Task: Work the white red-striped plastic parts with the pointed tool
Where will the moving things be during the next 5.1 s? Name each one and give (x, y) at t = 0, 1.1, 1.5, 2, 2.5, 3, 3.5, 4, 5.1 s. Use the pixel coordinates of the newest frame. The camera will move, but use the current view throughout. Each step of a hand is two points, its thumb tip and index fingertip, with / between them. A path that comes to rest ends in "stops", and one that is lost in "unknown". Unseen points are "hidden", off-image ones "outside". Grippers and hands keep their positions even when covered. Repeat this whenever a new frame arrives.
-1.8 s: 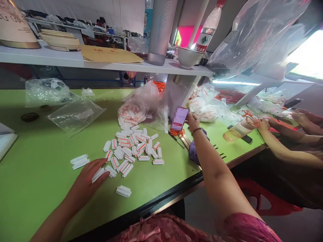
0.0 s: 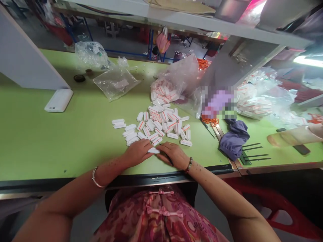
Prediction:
black pointed tool: (166, 157) (167, 159) (167, 162) (169, 162) (172, 155) (171, 152) (169, 158) (173, 155) (176, 151)
white red-striped plastic part: (153, 151) (152, 150) (153, 150) (154, 150) (154, 149) (153, 149) (154, 148) (154, 150) (93, 135)
left hand: (154, 154)/(151, 150) (152, 154)/(149, 151) (153, 154)/(149, 152) (153, 154)/(150, 152) (153, 153)/(151, 151) (153, 152)/(150, 151) (154, 152)/(152, 150) (154, 153)/(152, 152) (119, 144)/(113, 136)
right hand: (157, 156)/(156, 150) (159, 157)/(154, 156) (157, 157)/(154, 158) (159, 156)/(154, 157) (161, 150)/(157, 149) (159, 152)/(156, 151) (158, 155)/(155, 154) (161, 152)/(159, 154) (164, 149)/(163, 152)

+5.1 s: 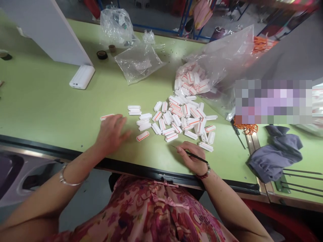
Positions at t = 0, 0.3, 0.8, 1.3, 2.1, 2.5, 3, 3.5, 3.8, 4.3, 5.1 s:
black pointed tool: (192, 155) (192, 155) (191, 153) (187, 159) (180, 163) (180, 163) (183, 165) (181, 165) (183, 164) (182, 166) (186, 163)
white red-striped plastic part: (106, 118) (103, 110) stops
white red-striped plastic part: (143, 136) (152, 142) (154, 142) (162, 145) (162, 146) (162, 146) (162, 146) (162, 147) (162, 147) (163, 147) (135, 136)
left hand: (131, 131)/(126, 122) (154, 144)/(153, 141) (156, 138)/(156, 139) (160, 147)/(159, 146) (162, 149)/(162, 146) (163, 149)/(162, 146) (162, 149)/(161, 146) (162, 149)/(162, 146) (162, 149)/(162, 146) (162, 149)/(162, 146) (136, 139)/(134, 137)
right hand: (179, 148)/(177, 152) (178, 148)/(176, 152) (177, 148)/(175, 151) (174, 153)/(170, 152) (168, 155)/(164, 153) (167, 156)/(163, 153) (170, 156)/(166, 153) (169, 155)/(166, 154) (172, 155)/(167, 154) (172, 156)/(168, 155) (174, 153)/(172, 155)

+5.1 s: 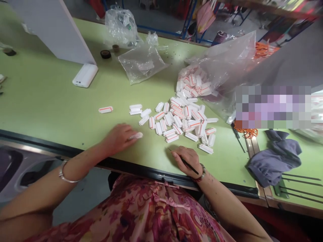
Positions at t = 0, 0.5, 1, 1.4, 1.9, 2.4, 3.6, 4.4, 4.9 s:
black pointed tool: (187, 164) (185, 163) (173, 170) (181, 154) (193, 153) (183, 164) (180, 164) stops
white red-striped plastic part: (136, 136) (109, 109) stops
white red-striped plastic part: hidden hidden (154, 141) (154, 141) (161, 141) (160, 144) (161, 147) stops
white red-striped plastic part: hidden hidden hidden (146, 132) (148, 125) stops
left hand: (137, 138)/(135, 136) (152, 123)/(149, 111) (151, 126)/(155, 120) (144, 133)/(148, 125) (160, 142)/(166, 139) (161, 146)/(159, 145) (161, 150)/(161, 148) stops
right hand: (174, 154)/(172, 156) (172, 154)/(171, 156) (162, 167)/(155, 162) (171, 149)/(166, 143) (182, 144)/(176, 141) (171, 157)/(168, 154) (168, 156)/(164, 153) stops

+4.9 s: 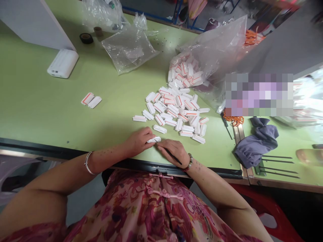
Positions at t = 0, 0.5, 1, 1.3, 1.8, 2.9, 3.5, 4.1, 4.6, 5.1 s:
black pointed tool: (172, 156) (175, 157) (171, 157) (172, 156) (179, 154) (177, 157) (175, 157) (177, 157) (180, 156) (177, 154)
white red-striped plastic part: (154, 140) (155, 140) (155, 140) (155, 140) (155, 140) (155, 141) (155, 141) (155, 140) (150, 141) (119, 99)
left hand: (155, 141)/(155, 141) (156, 142)/(155, 141) (156, 142)/(155, 142) (156, 143)/(155, 142) (156, 143)/(156, 141) (156, 143)/(155, 141) (156, 144)/(155, 142) (155, 144)/(155, 141) (148, 145)/(146, 142) (111, 107)/(98, 91)
right hand: (160, 149)/(156, 147) (161, 150)/(158, 148) (159, 150)/(156, 148) (159, 150)/(155, 148) (165, 147)/(162, 148) (164, 149)/(161, 151) (162, 148)/(162, 152) (163, 149)/(160, 151) (165, 147)/(163, 150) (164, 147)/(165, 152)

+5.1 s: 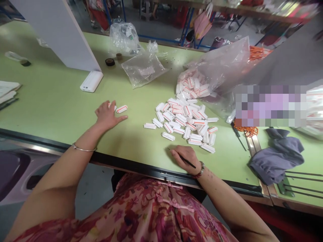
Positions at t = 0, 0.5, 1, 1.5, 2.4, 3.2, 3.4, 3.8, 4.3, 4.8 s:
black pointed tool: (185, 160) (183, 157) (186, 152) (192, 153) (185, 156) (188, 155) (194, 157) (195, 157) (186, 160) (185, 159)
white red-striped plastic part: (150, 126) (152, 126) (170, 136) (163, 146) (164, 142) (163, 144) (162, 147) (161, 144) (163, 143) (165, 143)
left hand: (126, 115)/(116, 102) (152, 132)/(152, 124) (166, 139)/(170, 133) (164, 149)/(166, 145) (164, 146)/(164, 141) (160, 147)/(169, 141) (160, 148)/(174, 142) (162, 147)/(158, 144) (162, 145)/(163, 143) (164, 146)/(165, 142)
right hand: (172, 152)/(174, 158) (172, 152)/(172, 154) (176, 144)/(173, 143) (180, 144)/(176, 143) (174, 149)/(170, 147) (178, 147)/(174, 147) (182, 147)/(178, 149) (183, 147)/(179, 151) (176, 154)/(172, 152) (175, 150)/(169, 148)

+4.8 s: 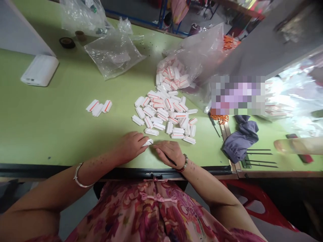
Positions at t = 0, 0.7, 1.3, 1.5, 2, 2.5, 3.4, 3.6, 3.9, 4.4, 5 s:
black pointed tool: (168, 158) (167, 160) (169, 161) (168, 159) (168, 162) (165, 162) (165, 164) (166, 164) (165, 165) (177, 160) (173, 159)
right hand: (158, 151)/(152, 149) (158, 153)/(153, 151) (159, 152)/(153, 151) (158, 150)/(154, 151) (158, 154)/(152, 153) (154, 153)/(150, 153) (154, 155)/(148, 155) (155, 156)/(149, 155) (153, 156)/(148, 156) (164, 152)/(161, 155) (160, 150)/(161, 155)

